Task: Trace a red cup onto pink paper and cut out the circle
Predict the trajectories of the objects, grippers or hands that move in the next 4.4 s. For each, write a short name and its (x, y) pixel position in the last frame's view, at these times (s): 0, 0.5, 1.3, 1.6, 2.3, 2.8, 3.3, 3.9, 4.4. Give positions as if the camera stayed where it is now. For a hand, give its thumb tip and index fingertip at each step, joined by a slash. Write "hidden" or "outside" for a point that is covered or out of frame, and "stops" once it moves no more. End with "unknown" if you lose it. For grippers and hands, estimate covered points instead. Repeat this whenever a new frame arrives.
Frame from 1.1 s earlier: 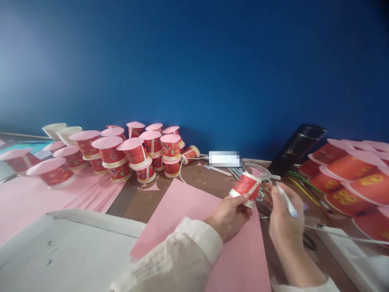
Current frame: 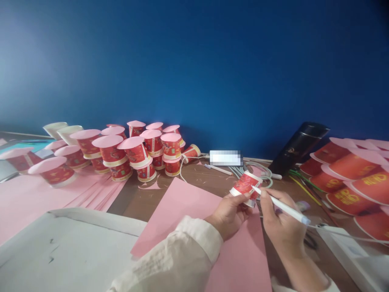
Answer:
left hand: (253, 193)/(250, 190) (252, 193)/(249, 190) (252, 194)/(249, 190) (253, 197)/(248, 189) (246, 191)/(245, 188) (245, 191)/(246, 187) (242, 188)/(245, 185) stops

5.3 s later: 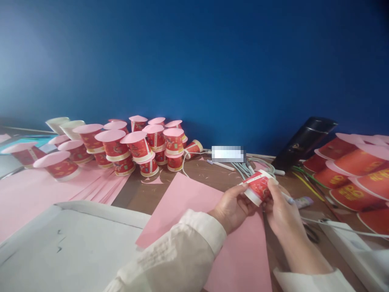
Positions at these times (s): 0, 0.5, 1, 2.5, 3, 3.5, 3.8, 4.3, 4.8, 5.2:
red patterned paper cup: (258, 187) (254, 179) (248, 178) (251, 180) (259, 186) (253, 182) (245, 179) stops
white marker pen: (286, 195) (296, 196) (287, 198) (289, 197) (290, 198) (286, 198) (284, 198) (279, 197) stops
left hand: (248, 184)/(254, 184) (258, 191)/(256, 190) (252, 187)/(249, 183) (246, 185)/(242, 187) (248, 188)/(250, 186) (258, 192)/(255, 190) (251, 188)/(247, 183) (253, 189)/(251, 184) stops
right hand: (269, 178)/(263, 178) (282, 180)/(279, 179) (271, 187)/(266, 180) (273, 188)/(268, 184) (274, 178)/(266, 177) unknown

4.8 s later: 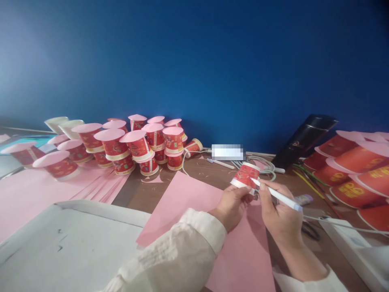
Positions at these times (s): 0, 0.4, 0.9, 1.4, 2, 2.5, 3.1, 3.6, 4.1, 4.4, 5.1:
white marker pen: (277, 194) (276, 194) (276, 194) (278, 194) (277, 195) (285, 196) (281, 194) stops

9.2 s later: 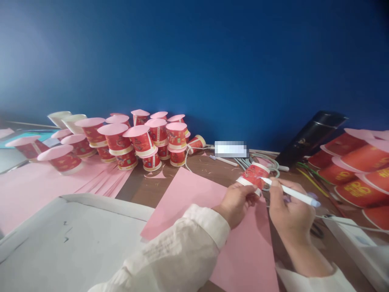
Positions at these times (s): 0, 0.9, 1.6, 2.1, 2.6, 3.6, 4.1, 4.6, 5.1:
left hand: (261, 186)/(258, 183) (262, 186)/(259, 183) (262, 186)/(259, 182) (260, 186)/(257, 183) (260, 186)/(258, 182) (251, 182)/(250, 177) (252, 183)/(250, 178) (252, 182)/(249, 177) (247, 178)/(248, 177)

